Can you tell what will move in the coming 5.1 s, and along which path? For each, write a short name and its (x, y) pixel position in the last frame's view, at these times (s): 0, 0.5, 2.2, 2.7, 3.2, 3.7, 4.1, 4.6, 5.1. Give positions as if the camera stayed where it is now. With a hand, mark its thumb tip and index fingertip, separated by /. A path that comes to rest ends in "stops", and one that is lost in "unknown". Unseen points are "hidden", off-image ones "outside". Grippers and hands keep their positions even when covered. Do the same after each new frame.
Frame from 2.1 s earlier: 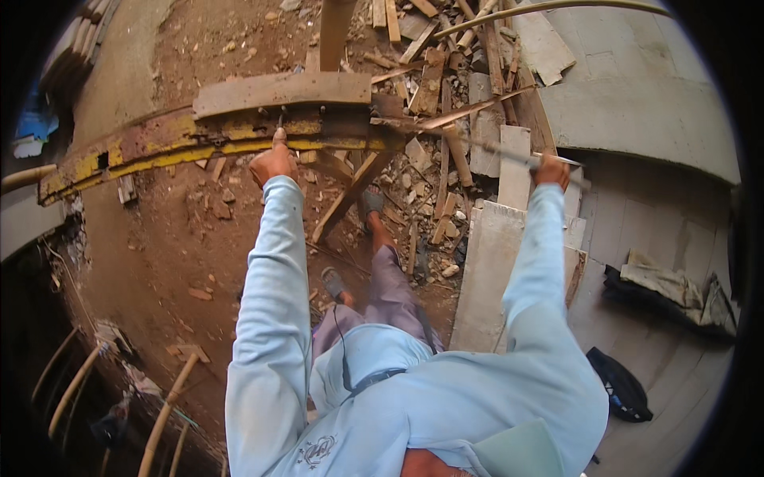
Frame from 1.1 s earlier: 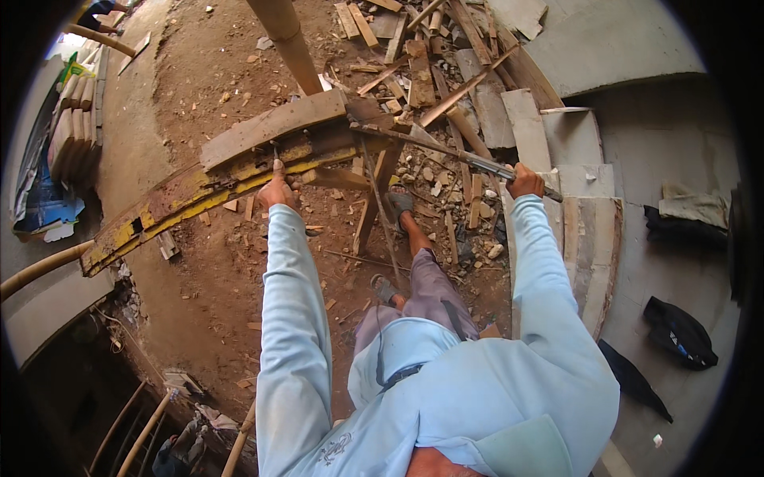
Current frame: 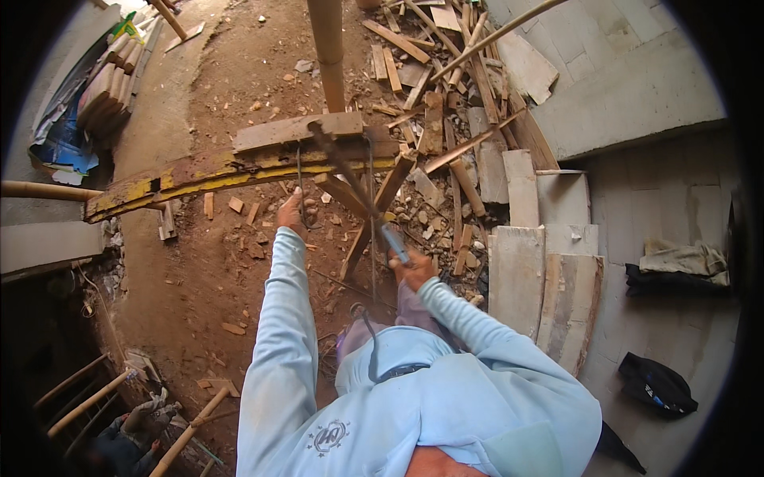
rebar bending lever with silver pipe handle: (368, 205) (390, 101) (299, 12) (314, 70) (344, 97) (336, 107) (352, 110) (440, 107) (435, 86)
bent steel rebar stirrup: (365, 145) (359, 138) (110, 83) (227, 161) (284, 150) (288, 159) (290, 159) (299, 160) (297, 160)
left hand: (295, 189)/(307, 193) (281, 152)/(289, 147) (115, 237)/(128, 220) (210, 242)/(225, 240) (277, 197)/(283, 198) (281, 204)/(292, 209) (281, 174)/(292, 195) (283, 169)/(290, 199) (283, 167)/(291, 195)
right hand: (392, 264)/(398, 258) (396, 204)/(405, 206) (307, 137)/(308, 123) (363, 141)/(375, 132) (398, 133)/(408, 123) (400, 139)/(404, 129) (405, 144)/(413, 136) (489, 107)/(493, 98) (456, 57)/(450, 50)

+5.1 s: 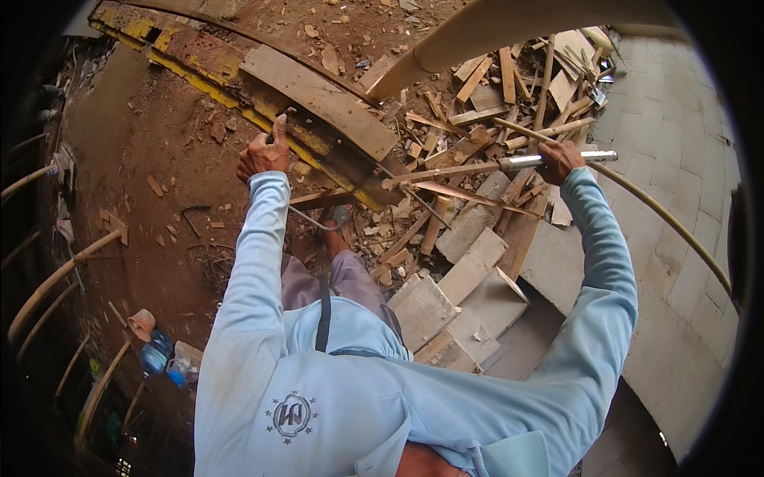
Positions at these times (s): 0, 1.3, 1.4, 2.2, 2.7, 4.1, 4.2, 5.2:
rebar bending lever with silver pipe handle: (495, 165) (484, 143) (484, 146) (468, 199) (437, 243) (417, 258) (418, 256) (450, 230)
bent steel rebar stirrup: (303, 117) (297, 118) (299, 118) (308, 120) (311, 112) (310, 157) (312, 157) (355, 200)
left hand: (283, 117)/(271, 146) (284, 119)/(269, 148) (285, 117)/(269, 149) (288, 118)/(272, 147) (282, 137)/(261, 137) (327, 204)/(334, 209) (329, 202)/(336, 207) (285, 130)/(284, 162)
right hand: (540, 165)/(544, 154) (530, 127)/(532, 120) (532, 128)/(534, 122) (520, 219)/(524, 214) (454, 287)/(463, 287) (427, 306)/(433, 307) (428, 305)/(436, 305) (365, 296)/(369, 300)

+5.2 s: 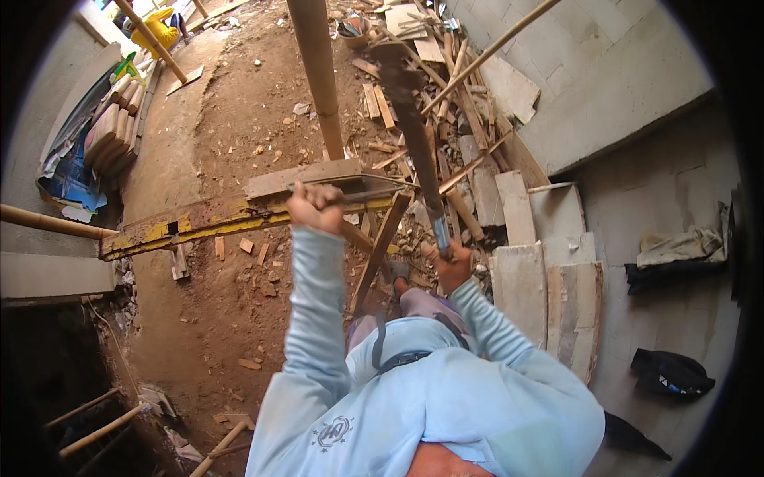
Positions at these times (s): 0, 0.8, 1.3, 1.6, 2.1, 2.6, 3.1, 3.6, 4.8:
rebar bending lever with silver pipe handle: (423, 161) (410, 166) (396, 162) (369, 153) (394, 157) (396, 151) (408, 166) (420, 154) (384, 220)
bent steel rebar stirrup: (358, 191) (364, 232) (362, 226) (342, 223) (344, 225) (345, 225) (350, 227) stops
left hand: (295, 190)/(305, 199) (374, 272)/(376, 270) (327, 234)/(330, 247) (311, 239)/(319, 255) (312, 237)/(318, 249) stops
right hand: (425, 246)/(434, 252) (395, 233)/(401, 234) (393, 229)/(402, 227) (371, 209)/(381, 209) (375, 216)/(385, 219) (373, 212)/(384, 212) (378, 219)/(389, 224) (420, 208)/(426, 221) (428, 257)/(445, 258)

